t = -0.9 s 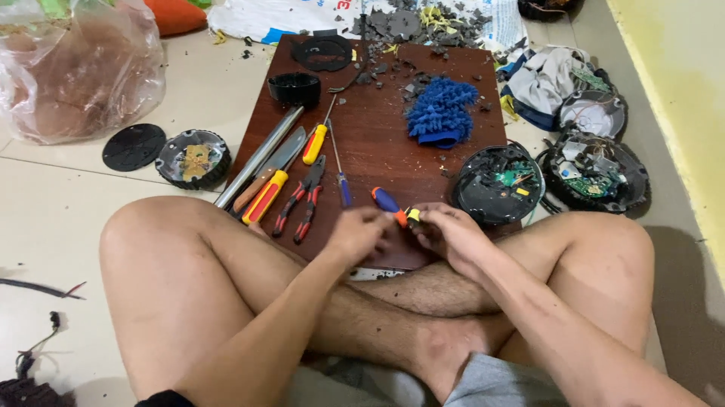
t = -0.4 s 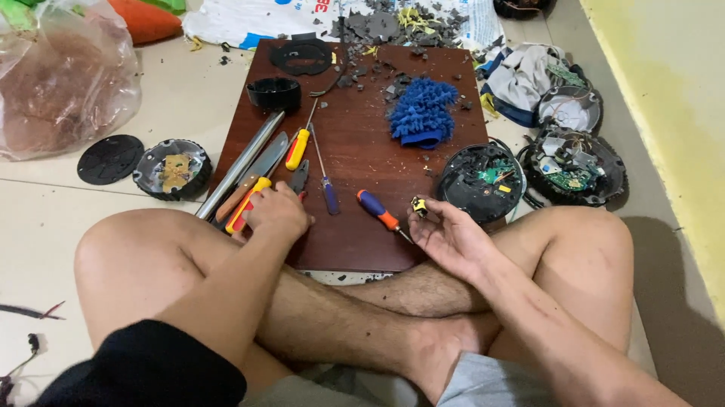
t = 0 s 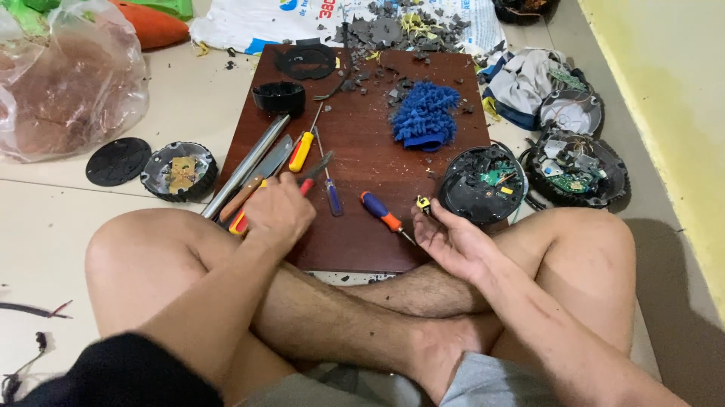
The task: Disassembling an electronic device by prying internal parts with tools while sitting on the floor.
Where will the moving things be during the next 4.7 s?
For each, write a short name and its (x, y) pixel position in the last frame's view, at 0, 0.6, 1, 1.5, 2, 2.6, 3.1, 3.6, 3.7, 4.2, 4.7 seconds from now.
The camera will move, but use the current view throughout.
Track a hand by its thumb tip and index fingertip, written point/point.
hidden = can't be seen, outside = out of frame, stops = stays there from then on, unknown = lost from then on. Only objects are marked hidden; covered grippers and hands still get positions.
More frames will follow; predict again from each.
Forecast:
red and black pliers: (304, 188) (362, 226) (367, 227) (371, 235) (371, 233) (371, 226) (374, 232) (382, 228) (383, 227) (365, 225) (321, 205)
small yellow and black transformer: (424, 205) (412, 215) (414, 220) (413, 225) (419, 220) (427, 213) (423, 218) (416, 218) (418, 217) (419, 217) (405, 220)
left hand: (301, 195)/(289, 195) (353, 249)/(358, 223) (351, 240)/(353, 231) (355, 248)/(354, 234) (360, 250)/(356, 241) (360, 243)/(365, 227) (356, 250)/(365, 235) (367, 245)/(365, 235) (371, 246)/(365, 236) (349, 242)/(348, 232) (323, 219)/(309, 205)
right hand: (432, 200)/(423, 208) (421, 208)/(423, 212) (418, 212)/(423, 218) (411, 216)/(414, 216) (410, 202)/(405, 218) (433, 199)/(418, 218) (424, 195)/(416, 219) (413, 201)/(408, 219) (412, 208)/(406, 221) (409, 217)/(407, 220) (407, 219)/(397, 213)

